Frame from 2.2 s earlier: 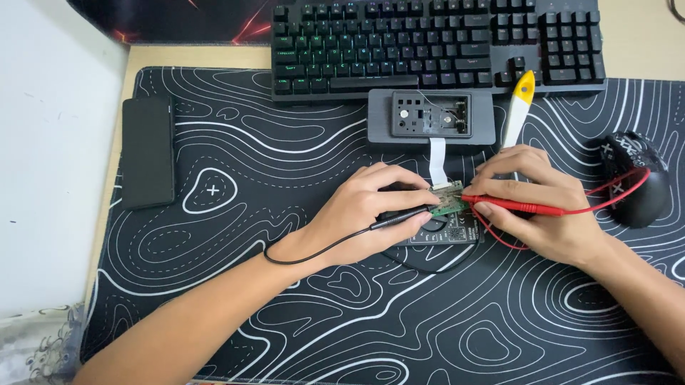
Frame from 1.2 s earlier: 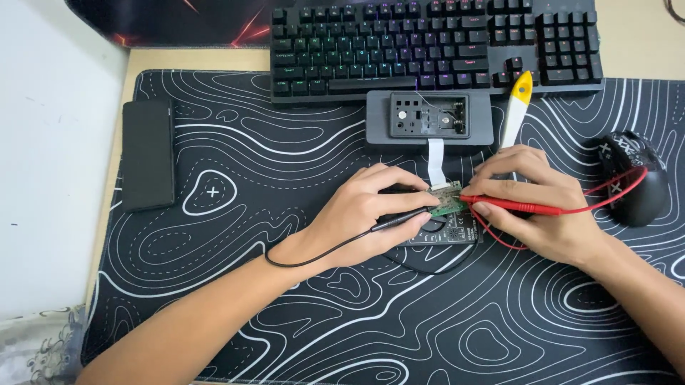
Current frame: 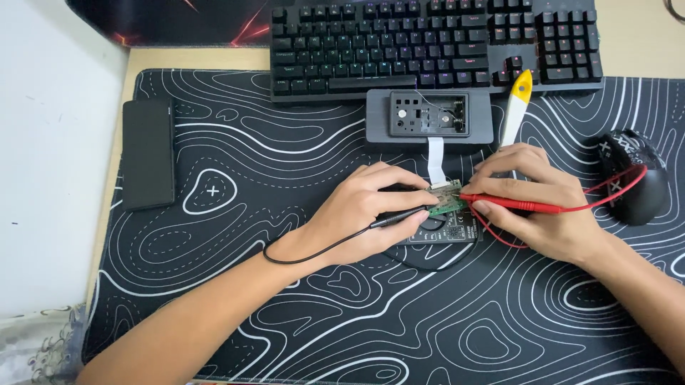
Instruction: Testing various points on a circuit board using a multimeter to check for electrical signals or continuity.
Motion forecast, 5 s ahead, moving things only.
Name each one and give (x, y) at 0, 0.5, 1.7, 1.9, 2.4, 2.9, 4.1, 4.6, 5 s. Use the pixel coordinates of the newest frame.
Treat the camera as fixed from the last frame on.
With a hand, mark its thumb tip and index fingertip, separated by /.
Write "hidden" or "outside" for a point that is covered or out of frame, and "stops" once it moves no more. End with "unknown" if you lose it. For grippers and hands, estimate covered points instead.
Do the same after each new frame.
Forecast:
black multimeter probe: (397, 218) (394, 217) (411, 213) (409, 214) (408, 217) (401, 216) (392, 207) stops
red multimeter probe: (511, 203) (513, 202) (513, 204) (517, 200) (516, 203) (516, 197) (516, 214) (509, 220) (515, 213)
right hand: (476, 205)/(466, 190) (478, 205)/(468, 188) (476, 204)/(466, 190) (481, 201)/(470, 189) (480, 205)/(470, 189) (484, 197)/(469, 186) (478, 215)/(468, 204) (475, 222)/(461, 205) (477, 216)/(469, 203)

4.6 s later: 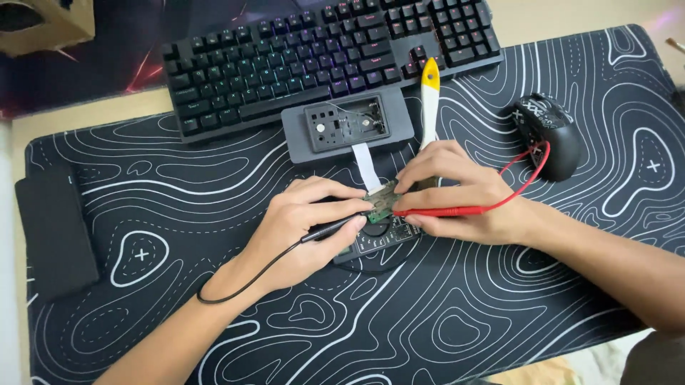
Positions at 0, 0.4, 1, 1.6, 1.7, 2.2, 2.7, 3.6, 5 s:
red multimeter probe: (440, 212) (445, 203) (441, 199) stops
right hand: (410, 222)/(393, 208) (411, 214)/(401, 203) (411, 208)/(397, 195) (412, 204)/(399, 191) (412, 204)/(399, 191) (412, 203)/(399, 191) (412, 206)/(397, 192) (412, 202)/(403, 193) (405, 203)/(393, 196)

